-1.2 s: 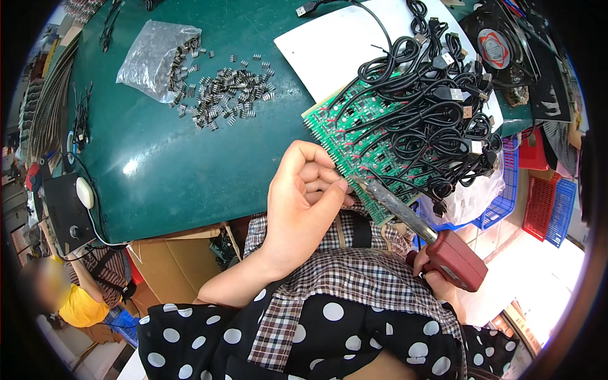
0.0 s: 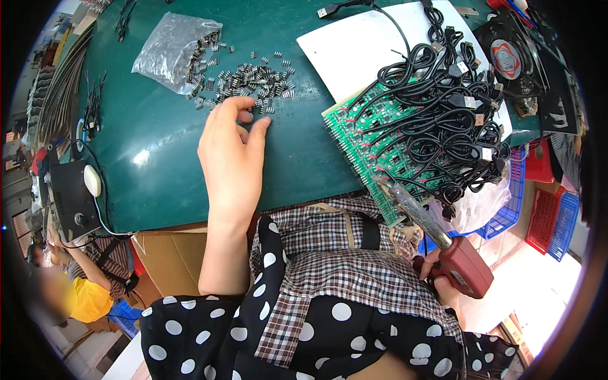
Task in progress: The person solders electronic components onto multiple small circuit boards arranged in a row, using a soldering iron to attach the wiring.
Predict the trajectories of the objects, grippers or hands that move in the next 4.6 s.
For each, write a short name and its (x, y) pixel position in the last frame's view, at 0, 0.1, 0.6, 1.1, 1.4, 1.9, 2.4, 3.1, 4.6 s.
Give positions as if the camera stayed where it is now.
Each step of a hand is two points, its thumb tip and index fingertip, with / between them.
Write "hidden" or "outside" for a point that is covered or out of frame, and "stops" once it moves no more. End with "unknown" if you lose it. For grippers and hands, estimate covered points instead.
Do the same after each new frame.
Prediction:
small black connector with metal pins: (267, 109) (265, 109) (336, 184) (359, 186) stops
small black connector with metal pins: (231, 121) (231, 121) (231, 121) (231, 121) (231, 121) (231, 121) (231, 121) (228, 120) (362, 197)
left hand: (261, 124)/(251, 106) (258, 117)/(250, 104) (326, 184)/(329, 173) (359, 192)/(354, 171) (356, 191)/(348, 172) (358, 192)/(349, 170) (355, 188)/(347, 166) (231, 129)/(229, 112) (359, 199)/(346, 187)

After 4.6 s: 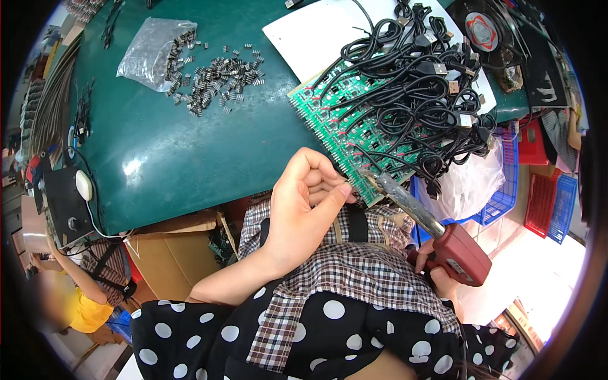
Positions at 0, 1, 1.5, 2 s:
right hand: (427, 275)/(429, 239) (422, 277)/(421, 253) (420, 278)/(422, 253) (423, 278)/(426, 258)

